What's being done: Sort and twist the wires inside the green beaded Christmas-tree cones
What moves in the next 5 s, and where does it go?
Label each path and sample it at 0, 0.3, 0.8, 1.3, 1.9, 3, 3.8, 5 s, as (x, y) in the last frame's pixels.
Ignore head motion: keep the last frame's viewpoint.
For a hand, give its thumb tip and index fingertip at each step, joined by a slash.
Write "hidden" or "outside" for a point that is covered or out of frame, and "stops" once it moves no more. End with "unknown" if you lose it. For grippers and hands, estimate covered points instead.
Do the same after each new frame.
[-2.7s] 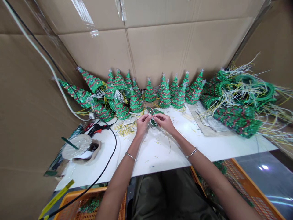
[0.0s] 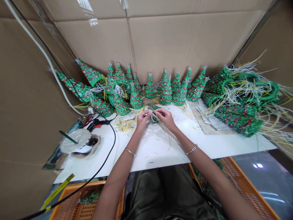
left hand: (152, 112)/(151, 112) (152, 112)/(151, 113) (152, 111)/(151, 112) (151, 111)/(150, 112) (152, 112)/(151, 113) (153, 113)/(152, 114) (151, 112)/(150, 114) (147, 119)/(146, 121)
right hand: (156, 112)/(155, 113) (155, 114)/(153, 113) (157, 111)/(156, 112) (155, 114)/(152, 114) (155, 114)/(153, 114) (153, 115)/(154, 120) (149, 117)/(149, 117) (151, 119)/(148, 120)

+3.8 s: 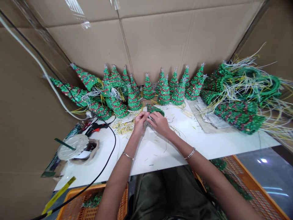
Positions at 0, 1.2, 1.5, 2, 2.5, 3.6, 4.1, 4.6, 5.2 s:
left hand: (149, 113)/(148, 116) (145, 121)/(144, 124) (144, 127)/(144, 130) (142, 126)/(144, 124) (145, 123)/(145, 126) (146, 121)/(146, 119) (146, 119)/(146, 124) (146, 121)/(145, 119) (149, 118)/(149, 122)
right hand: (147, 119)/(147, 118) (149, 121)/(146, 122) (148, 125)/(146, 126) (149, 122)/(146, 123) (149, 121)/(146, 122) (150, 119)/(147, 119) stops

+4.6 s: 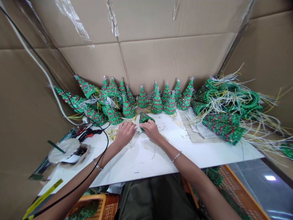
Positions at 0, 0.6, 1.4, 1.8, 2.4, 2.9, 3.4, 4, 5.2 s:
green beaded Christmas-tree cone with wires: (146, 119) (146, 119) (146, 119) (146, 120) (145, 119) (145, 124) (145, 126) stops
left hand: (136, 129)/(136, 128) (138, 126)/(139, 130) (138, 128)/(135, 132) (137, 130)/(135, 132) (136, 128)/(134, 130) (144, 118)/(144, 119) (146, 127)/(144, 124) (143, 125)/(143, 126) (145, 128)/(143, 128)
right hand: (141, 126)/(138, 127) (141, 126)/(139, 126) (140, 129)/(139, 130) (140, 129)/(139, 131) (140, 128)/(139, 128) (146, 120)/(145, 122) (146, 122)/(146, 123) (146, 123)/(146, 124) (144, 125)/(144, 125)

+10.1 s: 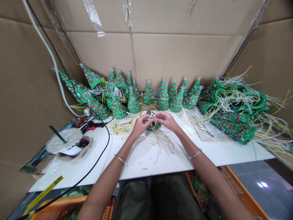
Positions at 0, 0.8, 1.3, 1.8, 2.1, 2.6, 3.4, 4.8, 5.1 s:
left hand: (154, 120)/(153, 119) (152, 118)/(152, 120) (152, 117)/(152, 119) (153, 118)/(151, 120) (152, 118)/(150, 118) (146, 111)/(148, 113) (152, 121)/(155, 117) (147, 133)/(151, 133) (148, 135)/(155, 133)
right hand: (154, 121)/(154, 118) (154, 120)/(154, 120) (154, 120)/(154, 121) (153, 119)/(153, 121) (154, 118)/(154, 120) (155, 118)/(155, 124) (155, 128)/(157, 131) (158, 135)/(157, 137) (158, 130)/(158, 132)

